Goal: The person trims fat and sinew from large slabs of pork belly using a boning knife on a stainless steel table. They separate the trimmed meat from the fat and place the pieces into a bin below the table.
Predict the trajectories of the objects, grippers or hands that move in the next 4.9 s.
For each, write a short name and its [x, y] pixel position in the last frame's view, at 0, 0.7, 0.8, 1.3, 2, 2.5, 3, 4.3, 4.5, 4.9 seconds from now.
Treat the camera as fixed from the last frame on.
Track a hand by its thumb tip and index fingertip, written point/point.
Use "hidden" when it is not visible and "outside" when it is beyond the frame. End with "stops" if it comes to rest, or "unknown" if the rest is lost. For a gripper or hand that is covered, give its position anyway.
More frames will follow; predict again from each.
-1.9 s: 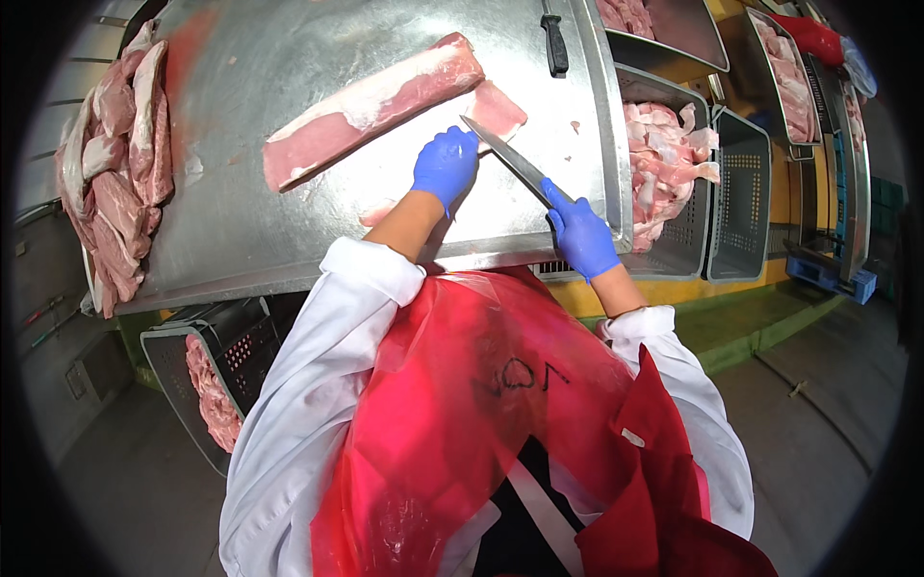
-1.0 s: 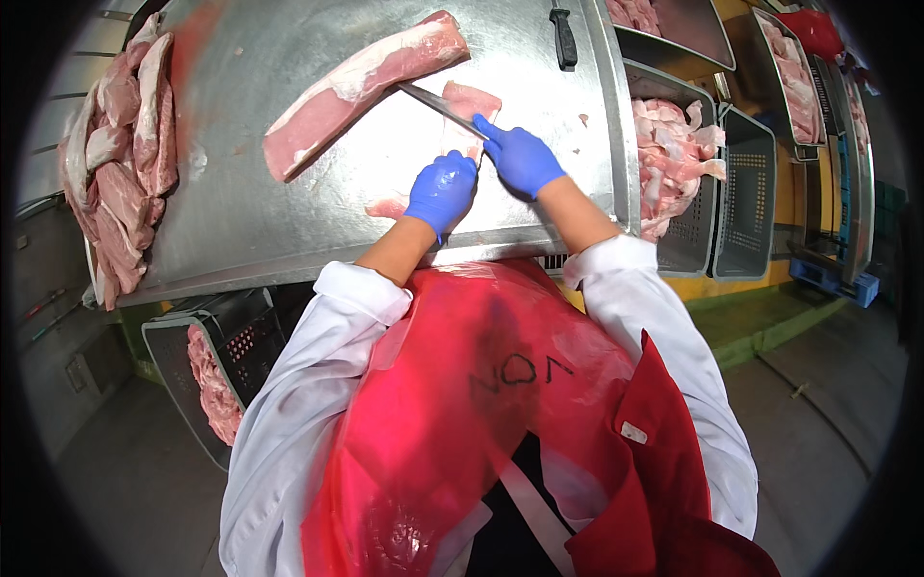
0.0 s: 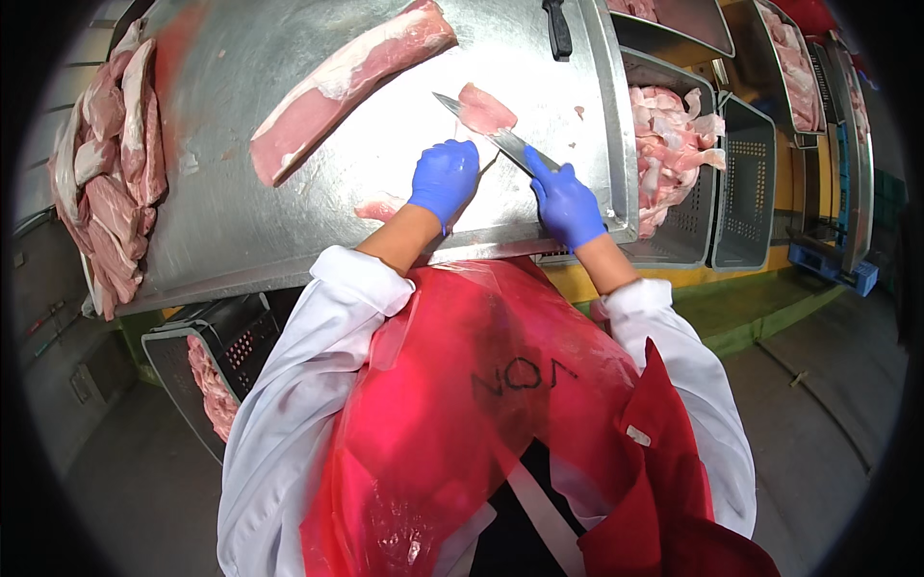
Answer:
large black-handled knife: [508, 144] [467, 103] [477, 108] [540, 88] [475, 162] [480, 171] [661, 173] [431, 82] [406, 37] [336, 92]
flat strip of pork fat: [440, 173] [410, 143] [401, 144] [378, 151] [436, 113] [433, 120] [599, 165] hidden hidden hidden
small slice of lean pork: [487, 110] [452, 87] [451, 91] [514, 50] [540, 60] [540, 60] hidden [186, 355] hidden hidden
left hand: [465, 163]/[461, 159] [413, 139]/[408, 136] [398, 139]/[393, 136] [374, 148]/[371, 144] [416, 182]/[407, 176] [410, 185]/[404, 184] [710, 96]/[676, 128] [191, 360]/[179, 359] [216, 397]/[203, 396] [261, 214]/[251, 210]
right hand: [537, 185]/[530, 151] [489, 123]/[474, 99] [503, 129]/[488, 104] [567, 116]/[564, 91] [514, 194]/[505, 165] [516, 201]/[504, 172] [665, 201]/[660, 180] [449, 107]/[450, 66] [410, 66]/[419, 21] [362, 114]/[339, 72]

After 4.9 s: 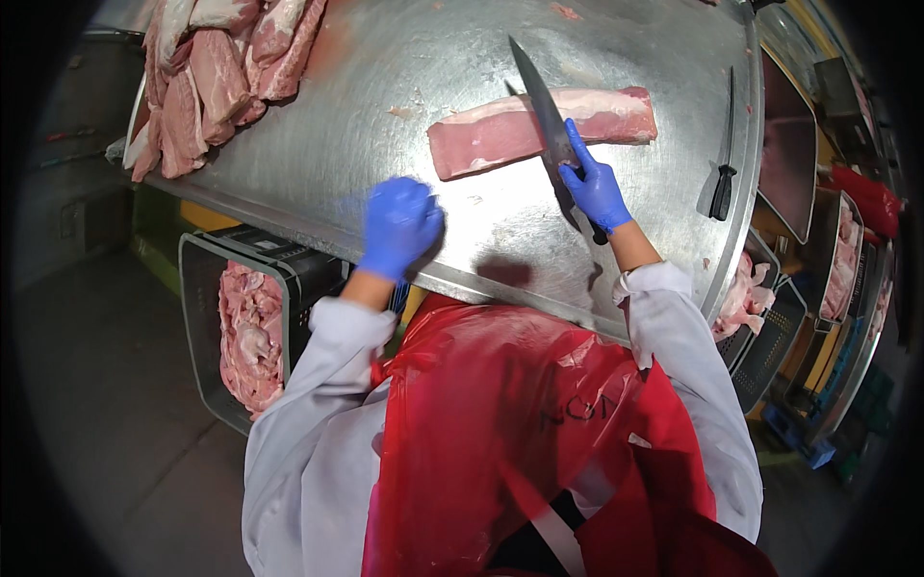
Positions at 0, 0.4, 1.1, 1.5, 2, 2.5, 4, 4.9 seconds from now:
large black-handled knife: [554, 137] [556, 158] [523, 192] [524, 216] [523, 257] [645, 129] [676, 222] [596, 157]
long lean pork loin: [537, 127] [541, 123] [549, 120] [549, 119] [548, 125] [548, 125] [537, 143] [549, 151]
small scrap of sinew: hidden hidden [481, 153] [476, 160] [371, 163] hidden hidden hidden
left hand: [430, 202]/[424, 192] [486, 167]/[482, 164] [477, 161]/[473, 161] [462, 155]/[457, 161] [337, 180]/[337, 180] [264, 255]/[250, 234] [597, 143]/[587, 127] [584, 114]/[573, 113]
right hand: [564, 171]/[570, 124] [561, 194]/[575, 148] [541, 219]/[536, 178] [534, 233]/[528, 191] [550, 277]/[537, 240] [640, 146]/[660, 119] [658, 252]/[686, 221] [598, 185]/[606, 145]

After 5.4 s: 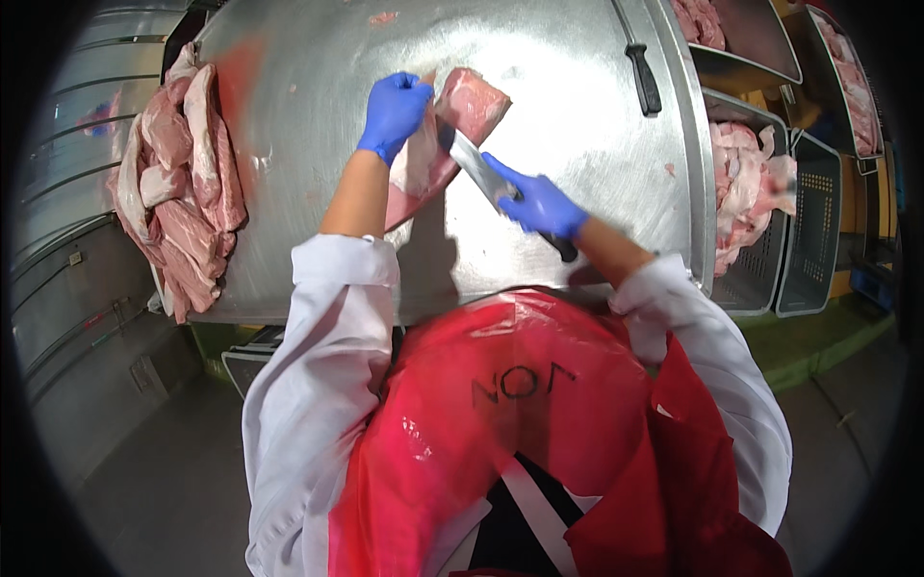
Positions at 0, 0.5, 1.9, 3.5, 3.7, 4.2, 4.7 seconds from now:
large black-handled knife: [488, 179] [449, 153] [446, 130] [408, 291] [388, 271] [470, 85] [465, 149]
long lean pork loin: [429, 153] [422, 156] [421, 173] [401, 190] stops
long thin pork trimming: [423, 108] [423, 104] [395, 175] [249, 214] [138, 277] [297, 464] hidden
left hand: [429, 88]/[427, 95] [420, 75]/[421, 82] [379, 182]/[365, 155] [185, 233]/[176, 204] [131, 400]/[107, 378] [275, 470]/[271, 469] [273, 275]/[262, 267]
right hand: [496, 191]/[479, 143] [463, 177]/[445, 133] [456, 151]/[442, 108] [440, 299]/[401, 276] [419, 280]/[385, 247] [469, 102]/[467, 59] [451, 124]/[462, 100]

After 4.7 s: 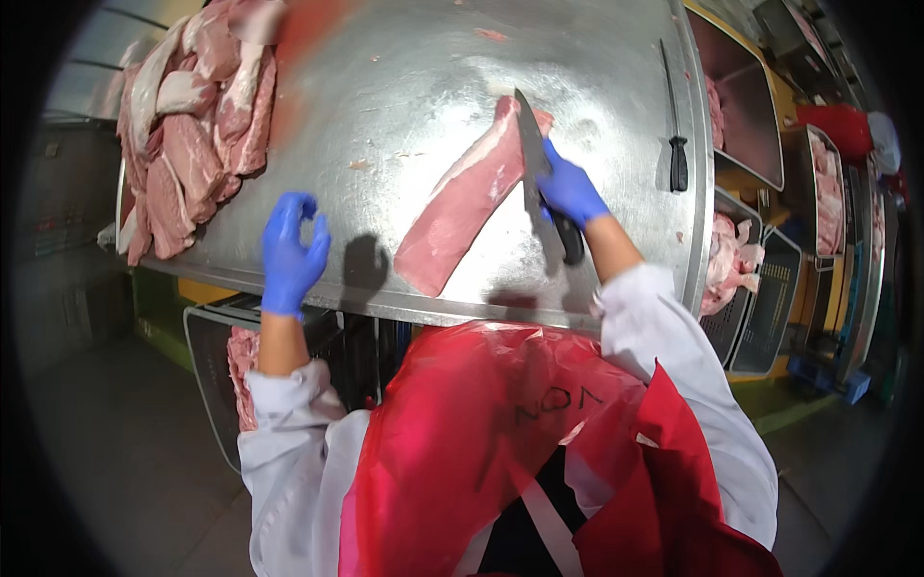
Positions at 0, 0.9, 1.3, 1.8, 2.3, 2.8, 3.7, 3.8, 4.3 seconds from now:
large black-handled knife: [537, 170] [521, 126] [515, 134] [543, 152] [547, 151] [536, 184] [525, 160] [518, 166] [531, 223]
long lean pork loin: [472, 188] [477, 191] [480, 194] [475, 195] [468, 200] [472, 202] [468, 199] [468, 200] [446, 196]
wide pork trimming with sinew: hidden hidden hidden hidden [493, 138] [495, 132] [505, 128] [498, 123] [462, 137]
left hand: [319, 219]/[312, 206] [492, 119]/[489, 125] [499, 129]/[492, 139] [502, 108]/[499, 112] [494, 132]/[480, 130] [496, 131]/[496, 130] [499, 118]/[504, 118] [492, 111]/[497, 113] [457, 94]/[464, 97]
right hand: [539, 145]/[544, 129] [527, 151]/[536, 114] [516, 159]/[526, 125] [543, 173]/[559, 140] [548, 177]/[565, 141] [546, 194]/[541, 152] [542, 182]/[521, 143] [536, 189]/[514, 149] [540, 229]/[518, 189]

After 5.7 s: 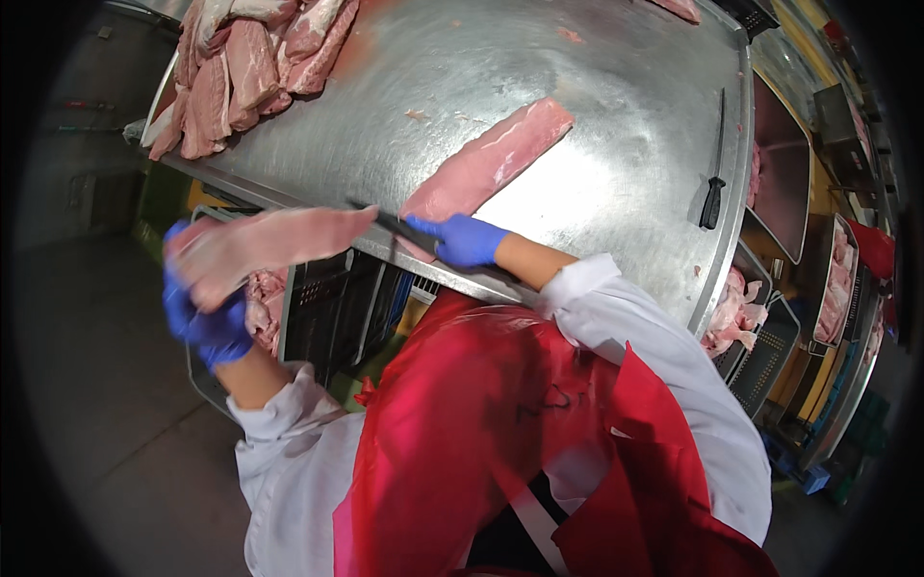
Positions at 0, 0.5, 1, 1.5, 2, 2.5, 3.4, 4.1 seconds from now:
large black-handled knife: [416, 235] [490, 155] [485, 150] [564, 278] [647, 318] [659, 274] [575, 203] [597, 241]
wide pork trimming with sinew: [267, 242] [236, 333] hidden hidden hidden hidden hidden hidden
trimmed half of pork loin: hidden hidden hidden [441, 139] [506, 141] [841, 144] hidden hidden
left hand: [182, 286]/[187, 235] [245, 352]/[232, 343] [461, 216]/[443, 176] [455, 131]/[442, 109] [518, 150]/[493, 116] [766, 74]/[737, 37] [253, 83]/[225, 82] [284, 94]/[271, 108]
right hand: [444, 250]/[411, 223] [498, 174]/[491, 133] [510, 197]/[498, 152] [573, 301]/[577, 262] [633, 346]/[660, 320] [648, 302]/[670, 271] [575, 237]/[591, 198] [597, 275]/[616, 239]

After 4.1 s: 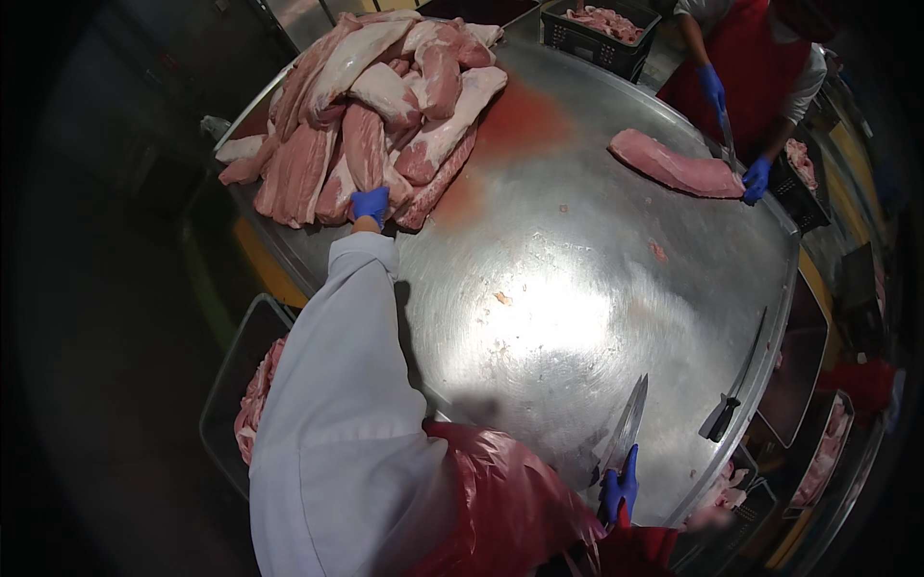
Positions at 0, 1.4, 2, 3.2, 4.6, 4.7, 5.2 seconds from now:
large black-handled knife: [622, 447] [623, 460] [620, 461] [650, 478] [673, 425] [689, 396] [714, 349]
fat-covered pork loin: [365, 149] [399, 160] [418, 178] [570, 427] [641, 396] [641, 395] [650, 387]
left hand: [394, 197]/[375, 201] [395, 169]/[402, 170] [419, 207]/[416, 202] [530, 432]/[545, 387] [649, 377]/[671, 333] [662, 366]/[680, 324] [675, 358]/[697, 326]
right hand: [612, 475]/[638, 449] [606, 490]/[634, 464] [603, 490]/[630, 465] [633, 502]/[658, 480] [659, 436]/[684, 424] [676, 405]/[702, 393] [705, 358]/[725, 340]

